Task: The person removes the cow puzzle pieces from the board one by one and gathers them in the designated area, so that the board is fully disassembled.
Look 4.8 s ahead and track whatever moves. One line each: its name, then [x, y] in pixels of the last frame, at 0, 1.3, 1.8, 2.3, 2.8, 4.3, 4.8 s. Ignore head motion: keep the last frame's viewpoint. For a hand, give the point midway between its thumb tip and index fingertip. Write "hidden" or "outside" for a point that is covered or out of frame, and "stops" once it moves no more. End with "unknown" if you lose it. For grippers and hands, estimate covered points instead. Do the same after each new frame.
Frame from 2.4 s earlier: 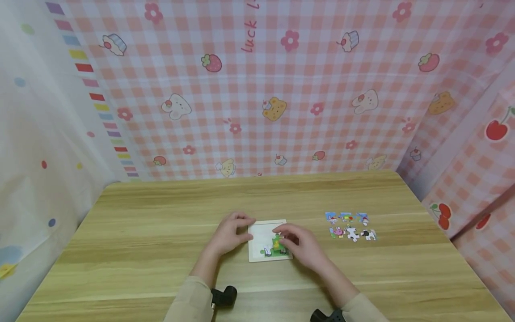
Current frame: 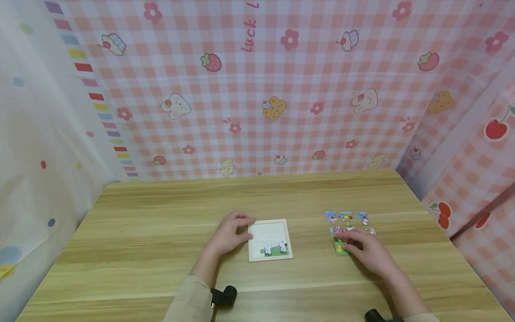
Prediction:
right hand: [334, 237] [276, 245] [266, 247] [265, 248] [265, 248] [266, 245] [268, 243]

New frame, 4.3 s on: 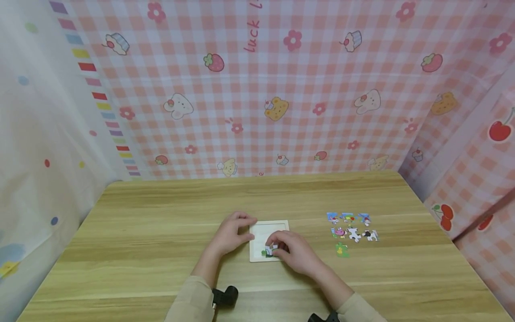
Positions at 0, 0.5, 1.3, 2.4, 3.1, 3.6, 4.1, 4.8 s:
puzzle piece with cow front legs: [270, 251] [272, 249] [305, 246] [362, 252] stops
right hand: [268, 246] [270, 243] [301, 240] [356, 245] [355, 245] [355, 244] [338, 241] [292, 243]

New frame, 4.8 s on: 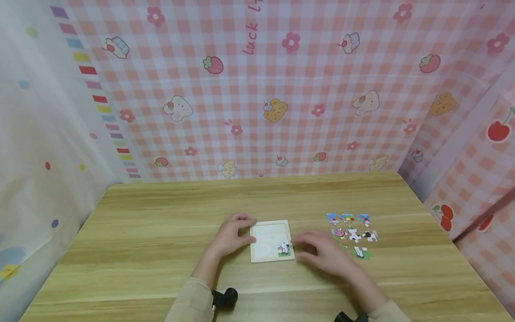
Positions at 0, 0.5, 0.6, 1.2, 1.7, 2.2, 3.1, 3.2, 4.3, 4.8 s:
corner puzzle piece with cow hind legs: [284, 250] [284, 250] [284, 250] [283, 250] [284, 250] [284, 249] [283, 249] [283, 249] [299, 244] [317, 246]
right hand: [292, 244] [280, 244] [278, 245] [277, 247] [278, 247] [278, 246] [279, 244] [278, 243] [296, 236] [313, 236]

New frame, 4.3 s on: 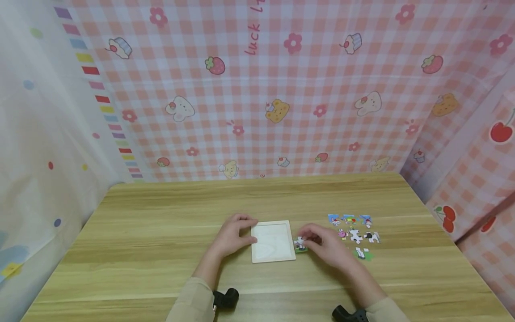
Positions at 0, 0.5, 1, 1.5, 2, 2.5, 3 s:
corner puzzle piece with cow hind legs: [300, 245] [318, 247] [342, 248] [366, 248] [383, 252] stops
right hand: [297, 237] [314, 237] [338, 237] [361, 238] [376, 242] stops

